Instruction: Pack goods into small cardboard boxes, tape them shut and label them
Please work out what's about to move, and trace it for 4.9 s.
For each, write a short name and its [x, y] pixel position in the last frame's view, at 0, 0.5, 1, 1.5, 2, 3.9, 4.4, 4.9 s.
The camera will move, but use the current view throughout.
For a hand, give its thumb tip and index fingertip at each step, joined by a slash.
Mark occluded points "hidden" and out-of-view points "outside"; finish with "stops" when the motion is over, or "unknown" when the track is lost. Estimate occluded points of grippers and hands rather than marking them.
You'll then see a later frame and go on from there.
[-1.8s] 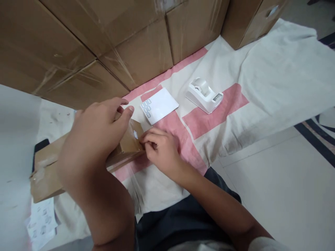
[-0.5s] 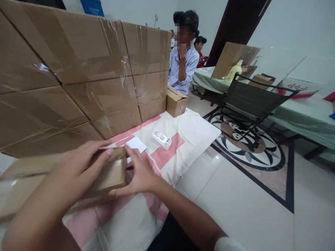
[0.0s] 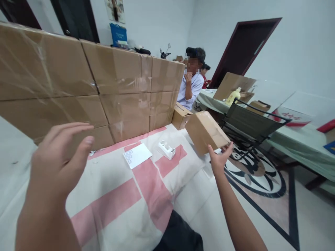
small cardboard box with white label: [207, 132] [193, 129] [195, 133] stops
small cardboard box with torn flaps: hidden hidden [42, 107] [42, 107] [42, 107] outside [127, 193] [141, 199]
green bottle: hidden hidden [17, 106] [17, 106] [11, 101] hidden hidden [103, 194]
left hand: [92, 136]/[96, 129] [2, 147]/[12, 156] outside/[6, 161] [15, 161]/[20, 167] [19, 161]/[25, 165] unknown
right hand: [209, 143]/[231, 140] [196, 133]/[218, 132] outside outside outside/[29, 88] unknown

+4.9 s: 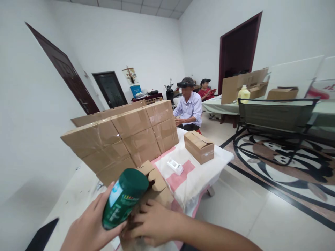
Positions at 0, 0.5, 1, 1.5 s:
small cardboard box with torn flaps: [147, 202] [144, 203] [136, 199] [133, 200]
green bottle: [125, 199] [137, 197] [137, 197] [139, 195]
left hand: [123, 218]/[120, 183] [127, 215]/[133, 182] [132, 208]/[134, 190] [131, 204]/[137, 199]
right hand: [138, 239]/[126, 235] [139, 248]/[132, 240] [156, 201]/[150, 196] [151, 189]/[146, 179]

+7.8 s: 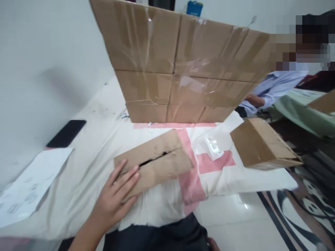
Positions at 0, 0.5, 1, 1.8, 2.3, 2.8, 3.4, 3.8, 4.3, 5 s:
small cardboard box with torn flaps: [154, 164] [180, 182] [177, 178] [169, 168] [173, 176] [170, 177] [172, 174] [165, 176] [161, 163] [157, 160]
small white label sheet: hidden [130, 165] [130, 165] [151, 147] [157, 146] [183, 129] [185, 129] [182, 128] stops
left hand: [132, 189]/[138, 174] [154, 208]/[165, 203] [149, 210]/[161, 206] [151, 145]/[155, 138] [155, 147]/[156, 141] [181, 133]/[182, 128] [189, 137]/[185, 128] [176, 126]/[177, 122] [166, 180]/[183, 165] [216, 163]/[218, 144]

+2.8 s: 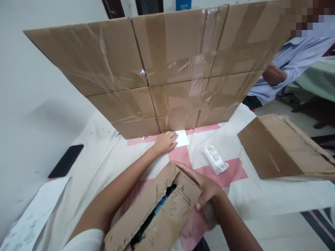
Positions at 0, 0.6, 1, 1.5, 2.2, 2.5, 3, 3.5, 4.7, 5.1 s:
small cardboard box with torn flaps: [156, 213] [158, 208] [151, 210] [149, 190] [145, 186] stops
strip of clear tape: hidden hidden hidden hidden hidden hidden hidden [224, 178] [227, 189] [237, 204]
left hand: [177, 143]/[178, 136] [187, 147]/[182, 136] [167, 139]/[170, 133] [156, 212]/[169, 198] [220, 179]/[220, 155] [221, 170]/[213, 149] [221, 170]/[212, 148] [223, 168]/[212, 148] [217, 166]/[212, 149] [221, 174]/[220, 155]
right hand: [201, 217]/[172, 163] [201, 217]/[171, 163] [197, 220]/[176, 161] [206, 203]/[205, 166] [220, 160]/[221, 165] [221, 160]/[220, 165] [220, 158]/[226, 166] [220, 166]/[226, 175] [227, 173]/[233, 178] [244, 185]/[244, 189]

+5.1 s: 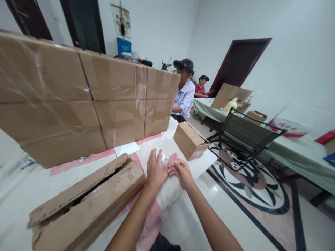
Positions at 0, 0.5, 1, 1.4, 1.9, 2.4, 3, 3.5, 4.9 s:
small cardboard box with torn flaps: [89, 206] [89, 206] [106, 198] [99, 199] [98, 199] [98, 198] [98, 197] [92, 201] [52, 201]
small white label sheet: [127, 149] [127, 149] [127, 149] [127, 149] [127, 149] [127, 149] [127, 149] [128, 149] [126, 130]
strip of clear tape: [170, 168] [154, 207] [86, 200] [89, 190] [103, 186] [98, 182] [78, 189] stops
left hand: [165, 164]/[163, 150] [154, 200]/[155, 206] [72, 213]/[74, 221] [89, 193]/[80, 203] [104, 190]/[96, 186] [97, 177]/[98, 170] [94, 216]/[96, 186] [78, 233]/[78, 202] [114, 135]/[117, 139]
right hand: [175, 160]/[178, 166] [153, 214]/[156, 213] [129, 186]/[122, 168] [115, 189]/[109, 174] [116, 189]/[111, 175] [116, 188]/[110, 177] [134, 181]/[132, 164] [132, 150]/[139, 144] [134, 139]/[133, 134]

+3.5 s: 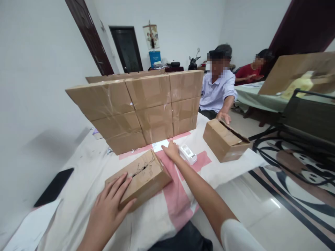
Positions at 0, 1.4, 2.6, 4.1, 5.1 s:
small cardboard box with torn flaps: [139, 180] [120, 173] stops
small white label sheet: [160, 146] [154, 129] [168, 133] [166, 142] [163, 143]
left hand: [132, 196]/[131, 178] [148, 135]/[150, 138] [159, 141]/[160, 134] [147, 134]/[147, 138] [147, 136]/[148, 140]
right hand: [163, 147]/[168, 142] [162, 138]/[162, 133] [164, 140]/[163, 136] [167, 144]/[167, 141] [159, 149]/[160, 143]

